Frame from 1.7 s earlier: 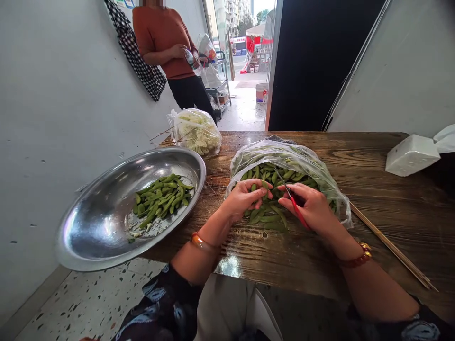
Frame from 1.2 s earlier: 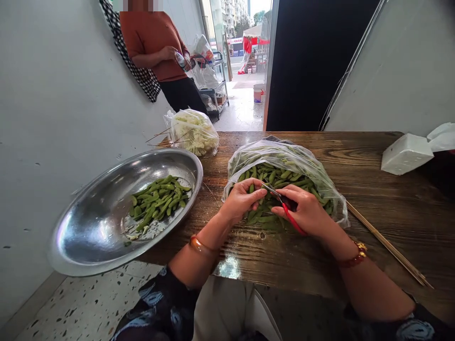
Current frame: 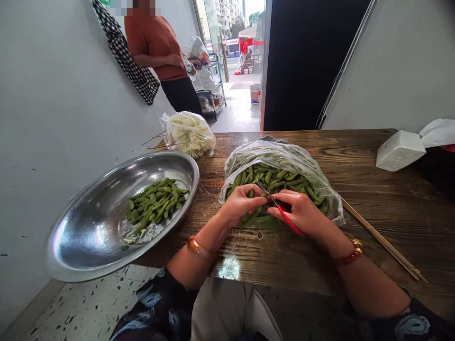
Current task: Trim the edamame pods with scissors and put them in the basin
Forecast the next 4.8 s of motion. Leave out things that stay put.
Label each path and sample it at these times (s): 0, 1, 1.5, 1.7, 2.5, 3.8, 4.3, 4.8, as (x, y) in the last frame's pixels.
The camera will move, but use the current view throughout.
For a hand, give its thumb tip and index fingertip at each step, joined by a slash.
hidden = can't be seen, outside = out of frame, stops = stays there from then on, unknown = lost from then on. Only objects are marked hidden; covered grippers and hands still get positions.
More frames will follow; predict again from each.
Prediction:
red-handled scissors: (279, 207) (278, 204) (278, 201) (278, 200) (276, 204) (286, 198) (284, 197) (281, 199)
left hand: (270, 198)/(261, 199) (267, 192)/(260, 196) (260, 187)/(255, 188) (264, 190)/(258, 192) (259, 182)/(253, 189) (259, 204)/(260, 202) (263, 193)/(259, 195) (261, 186)/(265, 186)
right hand: (268, 209)/(270, 208) (268, 208)/(270, 204) (267, 208)/(268, 194) (267, 206)/(269, 194) (266, 208)/(268, 199) (273, 198)/(274, 189) (272, 200)/(273, 190) (270, 204)/(270, 192)

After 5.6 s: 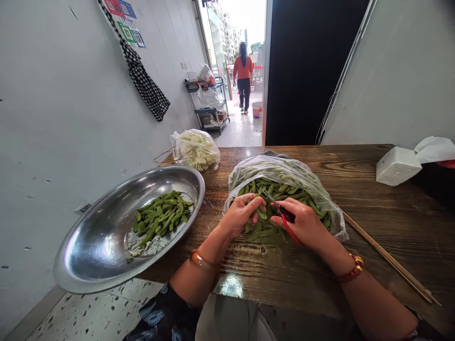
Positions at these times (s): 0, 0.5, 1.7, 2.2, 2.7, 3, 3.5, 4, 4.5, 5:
handful of edamame pods: (257, 207) (260, 209) (252, 206) (258, 209) (258, 211) (246, 203) (251, 203) (249, 201) (264, 201) (258, 207)
left hand: (265, 199)/(266, 207) (274, 212)/(273, 213) (258, 195)/(253, 199) (268, 203)/(262, 206) (265, 199)/(260, 204) (250, 187)/(245, 197) (255, 202)/(257, 198) (256, 197)/(257, 200) (270, 205)/(266, 211) (272, 209)/(273, 211)

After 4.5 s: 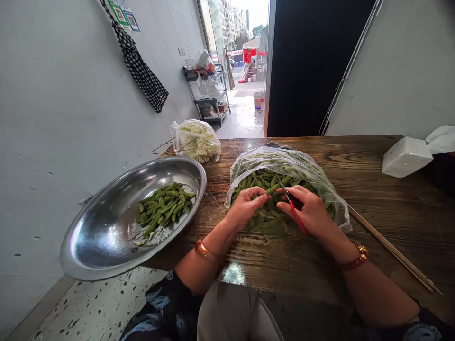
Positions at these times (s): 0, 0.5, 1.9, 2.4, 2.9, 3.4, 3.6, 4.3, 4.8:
red-handled scissors: (290, 202) (280, 208) (287, 204) (287, 206) (283, 209) (292, 202) (288, 203) (295, 199) (292, 197)
handful of edamame pods: (266, 192) (261, 198) (254, 194) (264, 198) (259, 196) (248, 190) (181, 168) hidden hidden
left hand: (273, 196)/(268, 202) (274, 200)/(275, 202) (259, 186)/(256, 187) (271, 195)/(267, 197) (266, 189)/(261, 195) (257, 189)/(253, 191) (198, 169)/(197, 170) (228, 243)/(227, 246) (229, 239)/(227, 241)
right hand: (277, 204)/(277, 193) (271, 215)/(272, 203) (275, 207)/(275, 196) (274, 209)/(275, 198) (272, 213)/(274, 206) (280, 203)/(281, 197) (280, 205)/(280, 197) (285, 198)/(283, 191) (283, 198)/(285, 186)

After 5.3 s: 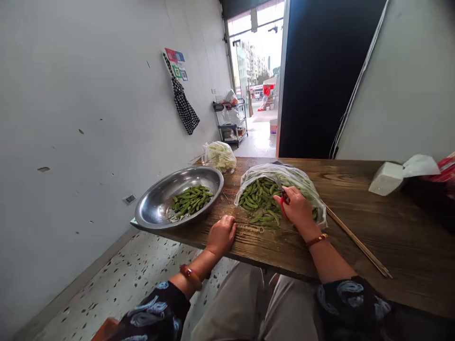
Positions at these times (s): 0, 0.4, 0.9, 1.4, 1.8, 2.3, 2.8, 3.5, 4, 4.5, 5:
red-handled scissors: (284, 196) (281, 223) (296, 235) (283, 233) (319, 209) (333, 201) (338, 199) (337, 201) (338, 205) (333, 205) (323, 198)
plastic bag of edamame: (279, 191) (279, 191) (279, 191) (279, 191) (279, 191) (275, 187) (271, 186) (273, 186) (275, 190) (274, 193) (282, 194)
left hand: (234, 223)/(235, 223) (234, 226)/(236, 220) (236, 227)/(237, 221) (235, 227)/(236, 221) (236, 229)/(237, 226) (297, 204)/(300, 203) (316, 205)/(317, 185) (312, 209)/(311, 185) (276, 202)/(290, 191) (271, 210)/(274, 189) (255, 184)/(256, 175)
right hand: (274, 196)/(279, 187) (277, 225)/(279, 217) (286, 238)/(293, 227) (275, 235)/(280, 226) (310, 207)/(319, 199) (324, 199)/(330, 196) (334, 197)/(337, 193) (330, 198)/(333, 195) (331, 200)/(335, 198) (326, 201)/(331, 198) (309, 192)/(320, 183)

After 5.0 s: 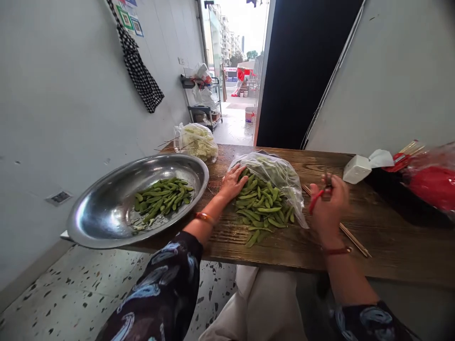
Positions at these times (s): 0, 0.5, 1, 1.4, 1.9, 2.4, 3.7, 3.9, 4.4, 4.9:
red-handled scissors: (323, 192) (284, 177) (291, 175) (306, 211) (301, 239) (303, 238) (271, 182) (263, 188) (257, 193) (257, 193)
plastic bag of edamame: (267, 188) (265, 187) (264, 184) (266, 181) (268, 177) stops
handful of edamame pods: hidden hidden hidden hidden hidden (250, 196) (246, 183) (245, 185) stops
left hand: (245, 178)/(245, 168) (249, 167)/(251, 165) (253, 166)/(254, 161) (266, 209)/(266, 193) (259, 216)/(263, 206) (256, 199)/(259, 197) (250, 184)/(251, 182) (251, 185)/(250, 184) (249, 183)/(250, 185) (253, 189)/(254, 189)
right hand: (310, 187)/(320, 176) (281, 175)/(282, 168) (286, 174)/(290, 166) (297, 211)/(301, 199) (294, 238)/(297, 226) (294, 233)/(300, 224) (263, 182)/(264, 175) (256, 189)/(256, 180) (250, 198)/(250, 187) (248, 200)/(249, 187)

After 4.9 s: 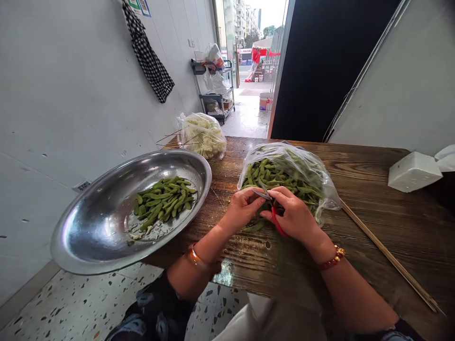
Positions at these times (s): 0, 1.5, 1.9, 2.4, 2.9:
left hand: (268, 200)/(269, 198) (269, 204)/(268, 206) (255, 188)/(250, 188) (264, 197)/(259, 198) (264, 196)/(261, 195)
right hand: (261, 213)/(262, 195) (266, 212)/(263, 200) (266, 203)/(268, 191) (261, 210)/(264, 195) (263, 210)/(263, 201)

